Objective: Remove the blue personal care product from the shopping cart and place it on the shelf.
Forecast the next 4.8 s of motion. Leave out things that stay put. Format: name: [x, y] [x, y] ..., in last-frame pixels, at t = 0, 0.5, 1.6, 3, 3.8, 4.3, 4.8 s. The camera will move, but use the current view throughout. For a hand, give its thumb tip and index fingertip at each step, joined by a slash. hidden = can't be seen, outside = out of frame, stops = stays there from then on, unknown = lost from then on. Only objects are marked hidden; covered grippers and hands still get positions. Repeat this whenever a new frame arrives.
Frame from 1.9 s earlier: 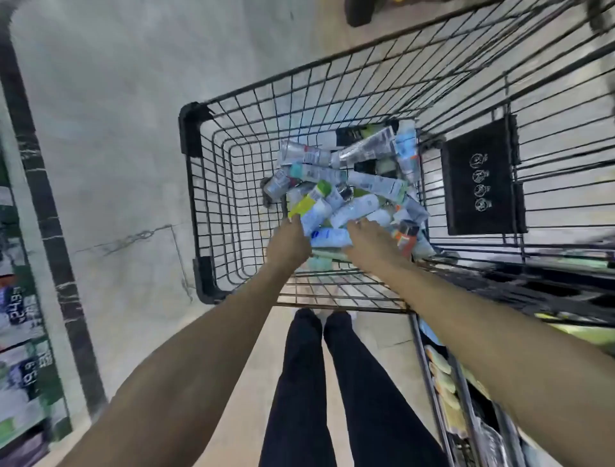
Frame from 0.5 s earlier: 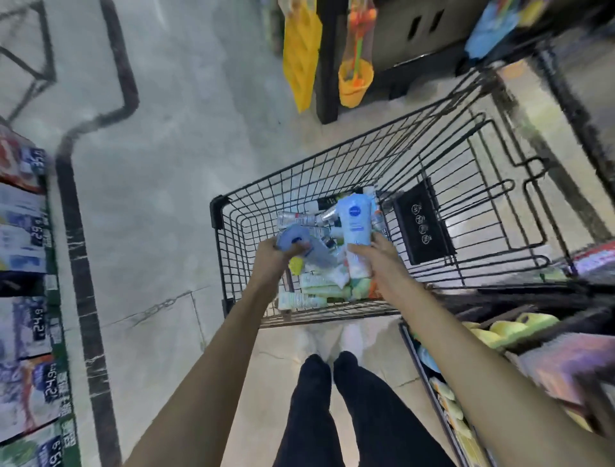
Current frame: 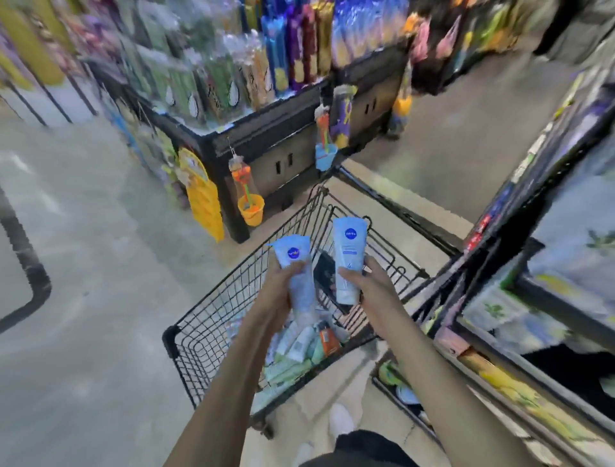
light blue Nivea tube: [298, 276] [484, 291] outside outside outside outside outside
light blue Nivea tube: [349, 258] [571, 325] outside hidden hidden outside outside
left hand: [309, 261]/[300, 247] [485, 283]/[483, 260] outside outside outside outside outside
right hand: [337, 274]/[344, 262] [517, 324]/[533, 315] outside outside outside outside outside

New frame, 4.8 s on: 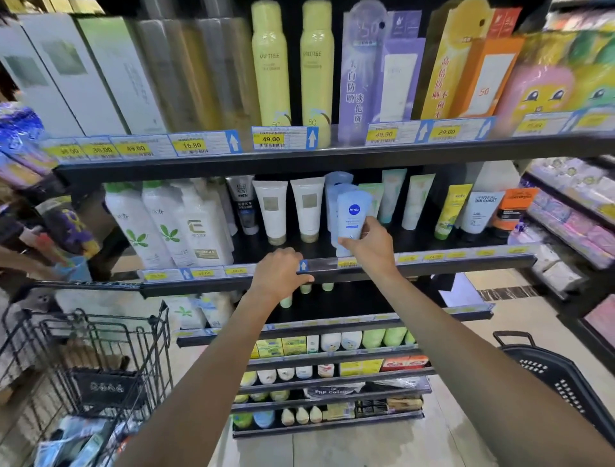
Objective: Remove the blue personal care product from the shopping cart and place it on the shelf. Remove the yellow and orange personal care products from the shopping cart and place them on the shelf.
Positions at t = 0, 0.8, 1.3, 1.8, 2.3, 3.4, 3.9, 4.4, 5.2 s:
orange L'Oreal tube: [132, 452] [132, 452] [132, 452] [132, 452] [132, 452] [132, 452] [132, 452] [127, 455] [34, 466]
left hand: [312, 275]/[298, 264] [311, 272]/[298, 260] [309, 272]/[300, 259] [238, 335]/[222, 319] outside outside outside outside outside
right hand: [339, 241]/[354, 227] [335, 244]/[354, 235] [341, 250]/[356, 239] [277, 307]/[281, 285] [113, 456]/[115, 418] outside/[20, 465] [88, 464]/[102, 450] outside/[128, 438] [16, 463]/outside

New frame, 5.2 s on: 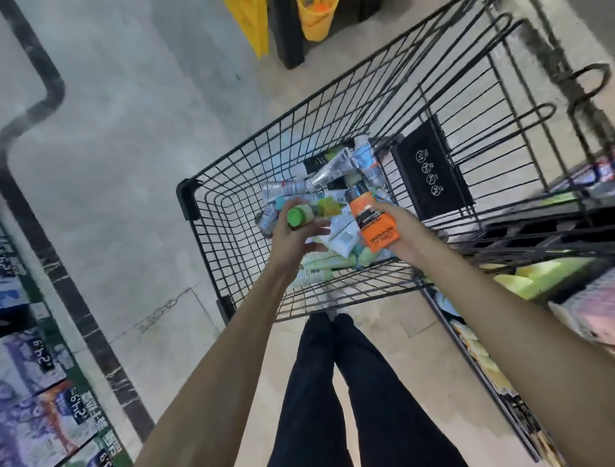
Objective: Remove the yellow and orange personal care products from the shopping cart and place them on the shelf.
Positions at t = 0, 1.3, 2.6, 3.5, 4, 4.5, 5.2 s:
yellow tube with green cap: [313, 212] outside hidden hidden hidden hidden hidden
orange L'Oreal tube: [371, 220] outside hidden hidden hidden hidden hidden
left hand: [321, 226]/[309, 207] outside unknown
right hand: [368, 206]/[363, 210] outside unknown

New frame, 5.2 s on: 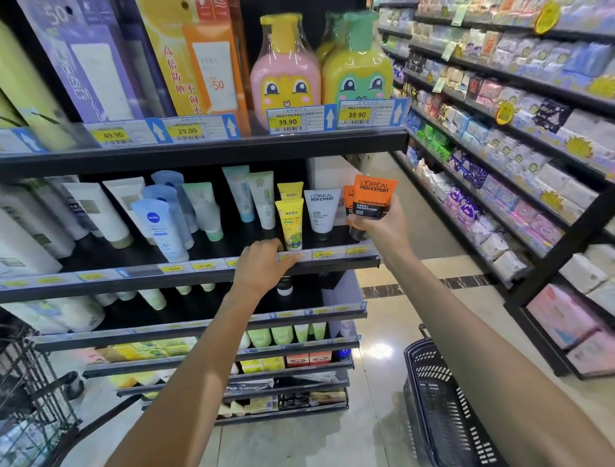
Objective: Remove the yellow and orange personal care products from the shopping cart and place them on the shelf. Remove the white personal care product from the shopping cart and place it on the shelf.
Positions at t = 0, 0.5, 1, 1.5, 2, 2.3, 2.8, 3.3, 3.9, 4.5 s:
orange L'Oreal tube: [370, 204] [365, 218] [364, 218] [362, 219] [363, 220] [362, 221] [362, 221] hidden hidden hidden
left hand: [298, 253]/[279, 252] [292, 258]/[281, 255] [291, 258]/[280, 255] [290, 258]/[280, 256] [288, 259]/[280, 258] [282, 268]/[276, 252] [192, 368]/[178, 350] outside outside outside
right hand: [348, 218]/[369, 197] [348, 233]/[365, 212] [347, 235]/[363, 219] [346, 235]/[361, 220] [347, 236]/[367, 219] [350, 261]/[374, 244] [245, 346]/[252, 319] outside outside outside

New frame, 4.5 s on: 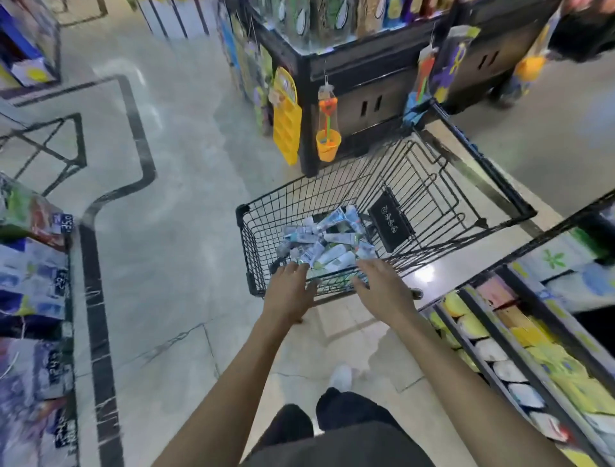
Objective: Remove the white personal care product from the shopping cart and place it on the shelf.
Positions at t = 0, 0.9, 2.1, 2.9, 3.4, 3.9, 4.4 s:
white L'Oreal tube with dark cap: [313, 252] [313, 252] [311, 262] [308, 259] [320, 207] [340, 184] [438, 242]
white tube with gold cap: [341, 262] [341, 262] [337, 266] [340, 244] [352, 198] [385, 190] [501, 291]
left hand: [317, 280]/[306, 270] [319, 244]/[311, 239] [308, 248]/[312, 263] [309, 256]/[302, 247] [320, 208]/[316, 198] [348, 197]/[347, 175] [434, 272]/[446, 235]
right hand: [355, 276]/[359, 262] [350, 252]/[348, 246] [351, 266]/[339, 257] [341, 253]/[345, 242] [341, 196]/[349, 194] [368, 197]/[385, 185] [473, 285]/[504, 282]

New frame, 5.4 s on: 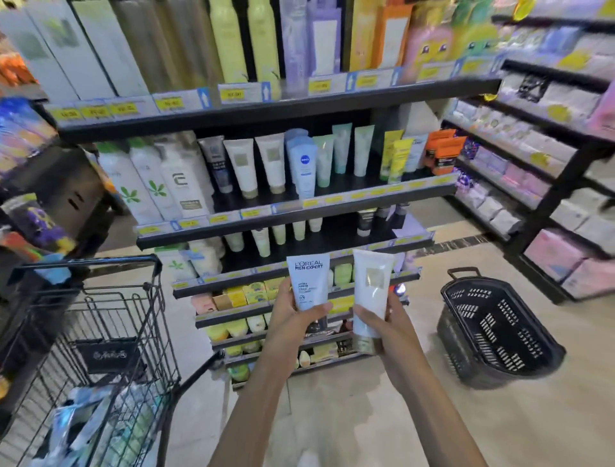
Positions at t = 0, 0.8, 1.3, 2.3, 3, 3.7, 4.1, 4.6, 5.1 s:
white L'Oreal tube with dark cap: [310, 289] [401, 217] [433, 184] [430, 148] [423, 159] stops
white tube with gold cap: [371, 299] [450, 228] [472, 201] [498, 191] [501, 198] [495, 199] [482, 196] [423, 193] [329, 200]
left hand: [333, 308]/[310, 276] [419, 231]/[397, 211] [448, 195]/[428, 178] [442, 158]/[421, 148] [429, 172]/[412, 163] [429, 172]/[412, 168] [430, 175]/[418, 166] [372, 207]/[359, 201] [275, 234]/[255, 227]
right hand: [353, 309]/[366, 286] [434, 234]/[441, 224] [460, 205]/[464, 198] [493, 197]/[488, 185] [496, 204]/[489, 192] [492, 205]/[483, 194] [481, 201]/[469, 192] [418, 204]/[416, 188] [321, 212]/[322, 194]

